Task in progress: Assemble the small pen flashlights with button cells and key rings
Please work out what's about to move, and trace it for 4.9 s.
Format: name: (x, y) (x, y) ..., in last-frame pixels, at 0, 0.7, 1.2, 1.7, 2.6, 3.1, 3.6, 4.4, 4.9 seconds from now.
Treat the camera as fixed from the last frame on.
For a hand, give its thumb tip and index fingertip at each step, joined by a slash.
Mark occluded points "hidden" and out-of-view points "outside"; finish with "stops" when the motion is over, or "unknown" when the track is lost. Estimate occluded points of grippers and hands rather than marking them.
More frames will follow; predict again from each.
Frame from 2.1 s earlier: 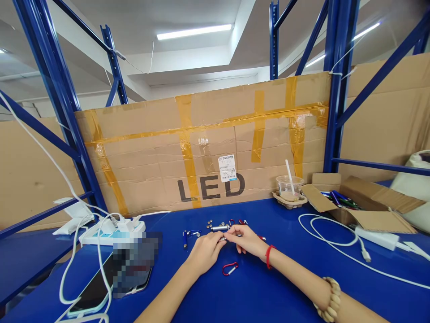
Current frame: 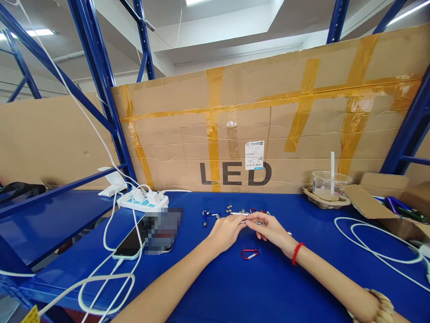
left hand: (246, 222)/(251, 219) (244, 222)/(250, 223) (247, 228)/(251, 229) (247, 228)/(246, 231) (247, 225)/(249, 224) stops
right hand: (245, 220)/(246, 220) (250, 221)/(248, 226) (253, 224)/(250, 232) (250, 225)/(251, 232) (249, 223)/(251, 225) stops

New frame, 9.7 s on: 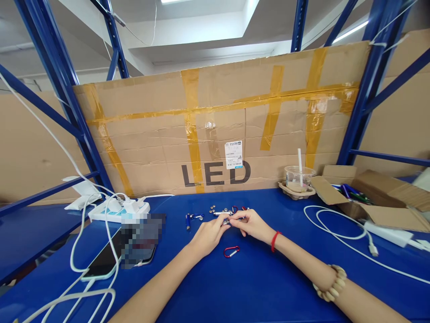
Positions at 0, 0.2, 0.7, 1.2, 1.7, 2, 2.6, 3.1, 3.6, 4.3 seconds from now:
left hand: (228, 225)/(231, 220) (229, 224)/(231, 220) (228, 224)/(229, 221) (227, 223)/(228, 220) (227, 226)/(230, 223) (227, 227)/(233, 219) (226, 222)/(231, 220) (227, 222)/(234, 218) (228, 224)/(233, 226) (228, 228)/(234, 229)
right hand: (229, 221)/(227, 224) (229, 221)/(229, 225) (229, 221)/(227, 223) (228, 220)/(228, 223) (228, 224)/(232, 228) (228, 226)/(232, 231) (227, 218)/(232, 227) (231, 220)/(227, 219) (232, 222)/(232, 223) (228, 228)/(238, 231)

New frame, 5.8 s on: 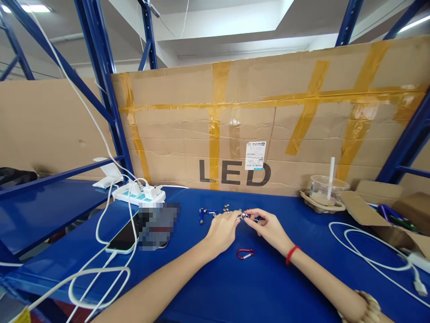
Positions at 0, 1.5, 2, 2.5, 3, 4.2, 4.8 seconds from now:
left hand: (238, 219)/(243, 215) (238, 221)/(243, 217) (238, 222)/(244, 220) (238, 220)/(242, 217) (240, 221)/(244, 218) (243, 228)/(243, 224) (243, 227)/(243, 223)
right hand: (245, 219)/(244, 213) (245, 223)/(243, 222) (245, 223)/(243, 223) (245, 219)/(241, 219) (245, 221)/(244, 222) (244, 223)/(246, 230) (244, 220)/(248, 230)

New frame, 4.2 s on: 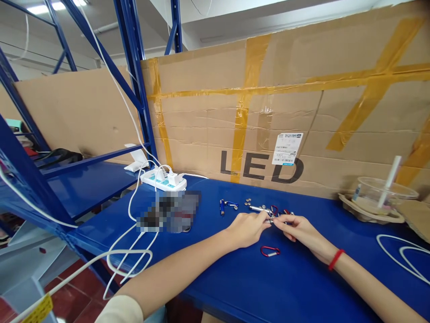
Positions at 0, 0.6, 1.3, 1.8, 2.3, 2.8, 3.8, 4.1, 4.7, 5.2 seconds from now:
left hand: (269, 225)/(269, 220) (269, 224)/(269, 220) (268, 223)/(268, 219) (269, 223)/(267, 219) (268, 221)/(267, 218) (268, 220)/(272, 211) (267, 219)/(268, 215) (268, 221)/(270, 218) (270, 228)/(270, 227) (269, 224)/(272, 223)
right hand: (272, 219)/(272, 227) (272, 217)/(275, 228) (272, 217)/(274, 228) (271, 217)/(275, 228) (272, 215)/(275, 226) (272, 214)/(268, 218) (271, 215)/(268, 218) (272, 218)/(271, 223) (272, 226)/(277, 232) (272, 220)/(277, 230)

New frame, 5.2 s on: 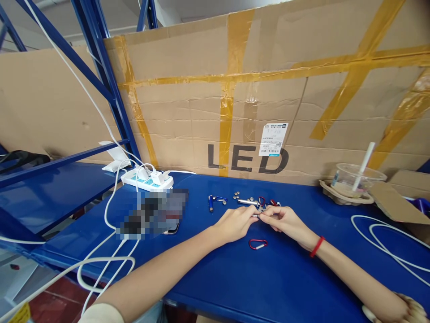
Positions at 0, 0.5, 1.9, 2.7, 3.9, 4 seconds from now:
right hand: (259, 215)/(264, 223) (260, 213)/(262, 220) (258, 213)/(260, 221) (258, 212)/(259, 216) stops

